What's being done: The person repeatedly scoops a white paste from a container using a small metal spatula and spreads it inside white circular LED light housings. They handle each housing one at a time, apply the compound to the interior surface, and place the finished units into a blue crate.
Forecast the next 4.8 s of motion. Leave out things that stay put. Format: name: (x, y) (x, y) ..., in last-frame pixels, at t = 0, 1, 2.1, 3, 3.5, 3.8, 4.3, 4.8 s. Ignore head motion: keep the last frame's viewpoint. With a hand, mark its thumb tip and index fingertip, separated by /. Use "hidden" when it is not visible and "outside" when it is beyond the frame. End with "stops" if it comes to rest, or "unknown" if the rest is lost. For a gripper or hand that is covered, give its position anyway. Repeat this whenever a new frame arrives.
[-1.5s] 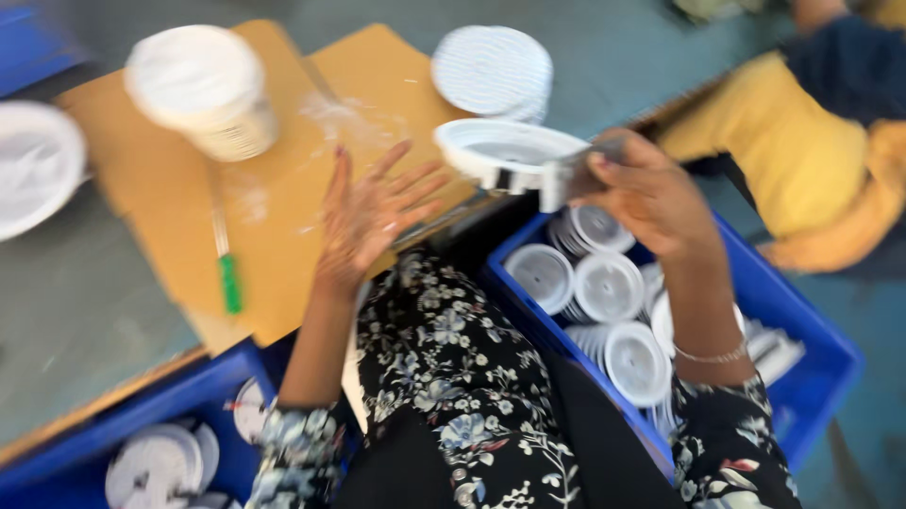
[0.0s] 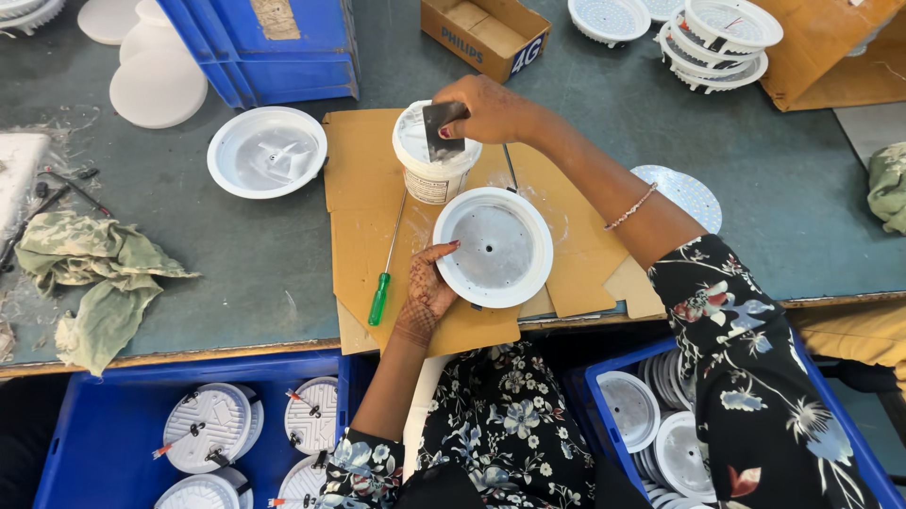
small metal spatula: (443, 130) (446, 120) (506, 254) (548, 221) (525, 269) (513, 279) (555, 263) (536, 321)
white round light housing: (493, 247) (492, 252) (504, 244) (517, 263) (519, 250) (523, 247) (530, 249) (537, 270)
left hand: (452, 247)/(462, 234) (452, 249)/(461, 233) (455, 227)/(467, 214) (506, 238)/(506, 210) (516, 202)/(522, 191) (521, 193)/(533, 188) (530, 198)/(530, 188) (535, 234)/(531, 216)
right hand: (443, 135)/(435, 114) (440, 125)/(450, 103) (524, 280)/(502, 249) (541, 219)/(551, 218) (516, 263)/(507, 244) (527, 301)/(498, 288) (569, 274)/(552, 253) (538, 330)/(535, 303)

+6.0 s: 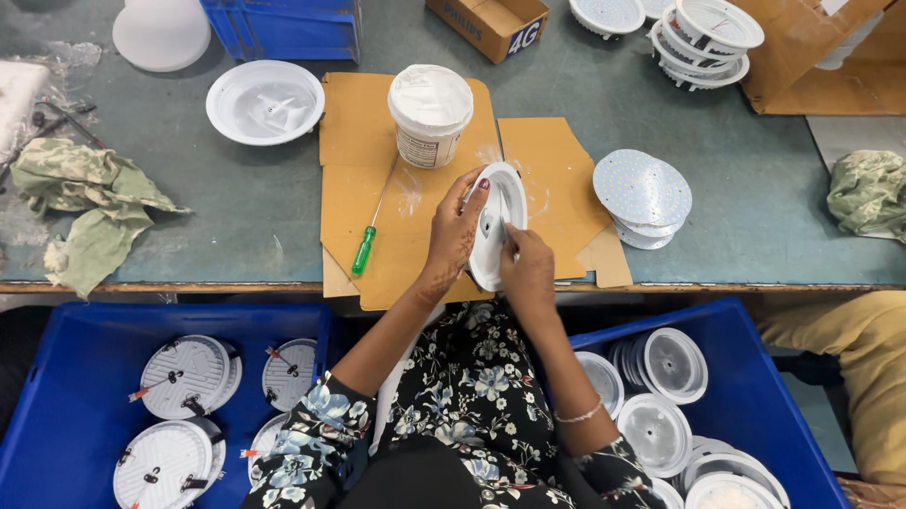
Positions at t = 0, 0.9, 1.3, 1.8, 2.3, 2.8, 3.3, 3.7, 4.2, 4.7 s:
small metal spatula: (507, 238) (519, 203) (531, 222) (502, 257) (519, 225) (530, 243) (517, 287) (495, 275) (482, 274) (536, 227)
left hand: (485, 186)/(489, 173) (494, 206)/(494, 187) (490, 205)/(493, 187) (493, 204)/(497, 184) (488, 201)/(495, 183) (482, 201)/(489, 185) (478, 207)/(483, 188) (479, 212)/(483, 192) (461, 195)/(471, 187) (460, 194)/(469, 186)
right hand: (509, 241)/(506, 223) (508, 202)/(516, 196) (524, 225)/(527, 220) (498, 256)/(492, 231) (519, 227)/(510, 207) (533, 248)/(524, 231) (515, 289)/(508, 268) (497, 286)/(505, 242) (496, 281)/(474, 257) (545, 239)/(537, 220)

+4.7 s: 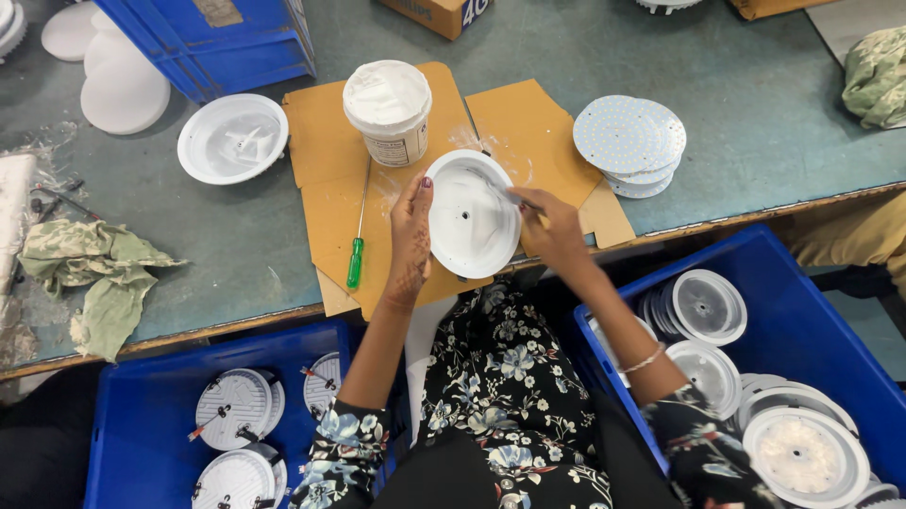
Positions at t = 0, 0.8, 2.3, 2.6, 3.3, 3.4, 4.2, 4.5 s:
small metal spatula: (512, 197) (497, 186) (741, 197) (745, 210) (422, 95) (387, 93) (384, 75) (393, 60)
round LED circuit board: (633, 136) (633, 136) (633, 136) (630, 143) (369, 246) (369, 254) (368, 219) (380, 212)
left hand: (426, 181)/(438, 171) (447, 208)/(449, 187) (646, 152)/(612, 61) (655, 196)/(634, 96) (323, 286)/(378, 219) (316, 292)/(377, 226) (294, 239)/(360, 190) (310, 226)/(372, 181)
right hand: (525, 207)/(512, 189) (489, 192)/(495, 194) (743, 200)/(742, 193) (743, 213)/(750, 203) (430, 104)/(425, 87) (394, 94)/(385, 80) (384, 79)/(372, 68) (396, 65)/(381, 50)

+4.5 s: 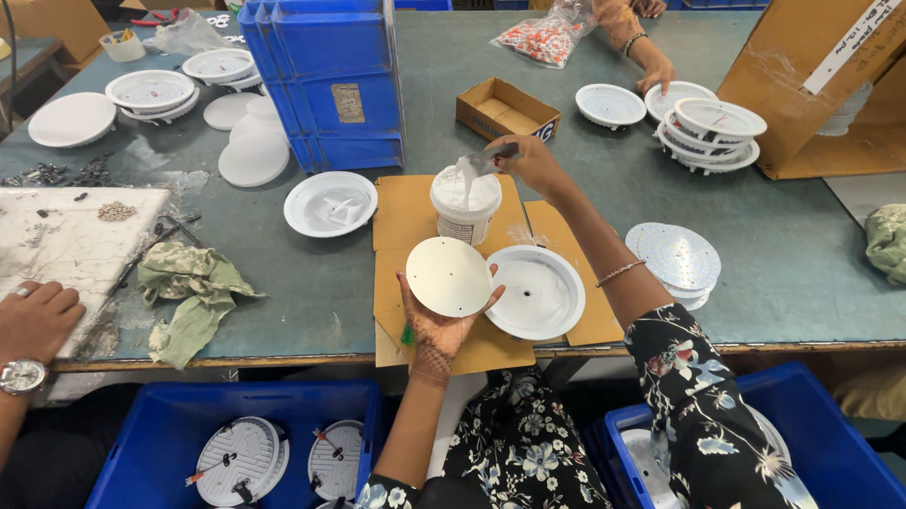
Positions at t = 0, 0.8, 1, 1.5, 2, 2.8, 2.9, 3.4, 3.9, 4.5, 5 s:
small metal spatula: (488, 158) (496, 178) (498, 184) (480, 250) (525, 255) (510, 279) (518, 277) (517, 304) (521, 311) (563, 286) (566, 324)
round LED circuit board: (449, 276) (460, 270) (464, 261) (469, 261) (477, 268) (496, 276) (499, 277) (511, 283) (520, 295) (535, 293) (529, 287)
left hand: (394, 274)/(450, 247) (408, 268)/(462, 243) (413, 258)/(467, 232) (424, 263)/(465, 239) (442, 271)/(476, 246) (471, 266)/(497, 253) (468, 266)/(496, 257) (473, 259)/(513, 258) (480, 257)/(527, 259) (489, 259)/(544, 260) (484, 253)/(530, 252)
right hand: (491, 162)/(481, 150) (499, 183)/(490, 173) (507, 186)/(497, 174) (494, 271)/(481, 247) (528, 258)/(526, 248) (509, 288)/(506, 267) (520, 281)/(512, 263) (521, 307)/(509, 287) (530, 311)/(512, 293) (571, 288)/(559, 276) (574, 330)/(562, 312)

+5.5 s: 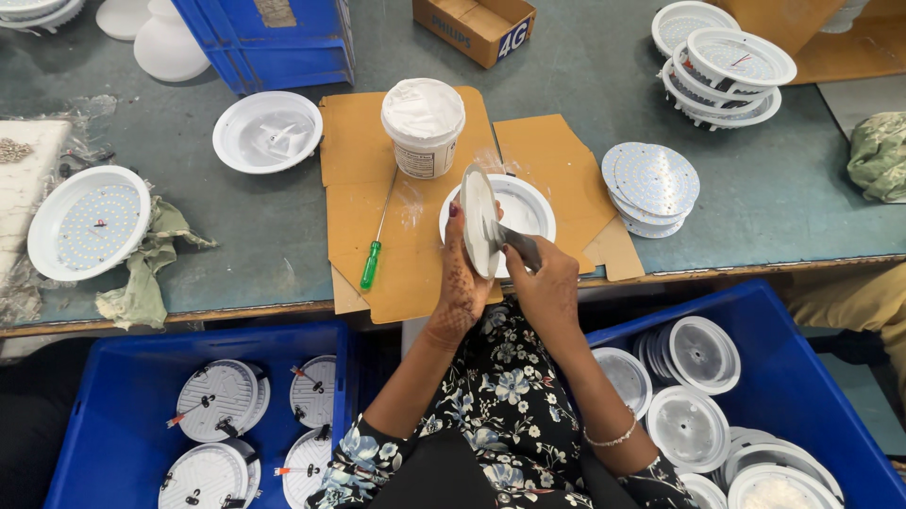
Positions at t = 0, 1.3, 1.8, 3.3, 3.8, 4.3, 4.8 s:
small metal spatula: (512, 242) (515, 218) (509, 205) (491, 298) (496, 278) (687, 253) (778, 282)
round LED circuit board: (480, 223) (463, 225) (477, 240) (476, 236) (474, 232) (506, 223) (509, 225)
left hand: (449, 211)/(480, 192) (432, 239)/(460, 194) (463, 269)/(471, 204) (424, 203)/(491, 198) (424, 208)/(481, 199) (541, 254)/(520, 192) (472, 229)/(443, 214)
right hand: (506, 249)/(513, 239) (504, 223)/(509, 211) (493, 211)/(500, 213) (490, 292)/(476, 274) (506, 280)/(490, 260) (672, 253)/(681, 240) (769, 280)/(777, 270)

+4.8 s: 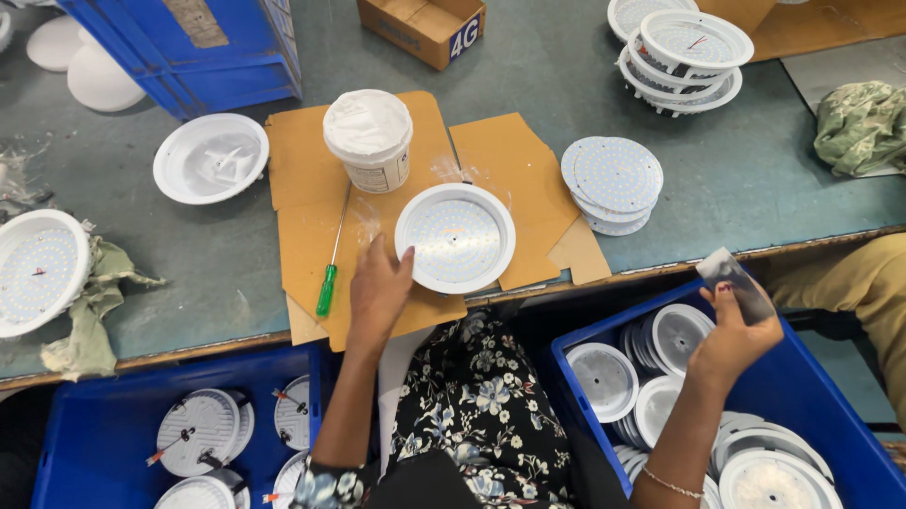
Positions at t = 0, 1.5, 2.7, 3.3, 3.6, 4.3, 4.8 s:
small metal spatula: (733, 284) outside outside (437, 240) (401, 150) (343, 119) (326, 117)
white round light housing: (779, 485) (784, 498) (777, 436) (412, 215) (416, 227) stops
left hand: (416, 250)/(386, 236) (408, 249)/(407, 246) (367, 246)/(381, 233) (336, 222)/(387, 210) (349, 231)/(379, 203) (367, 228)/(380, 198) (363, 227)/(381, 200)
right hand: (724, 283)/(732, 271) outside outside/(832, 507) (436, 237)/(432, 231) (396, 150)/(394, 139) (348, 129)/(341, 121) (332, 125)/(307, 103)

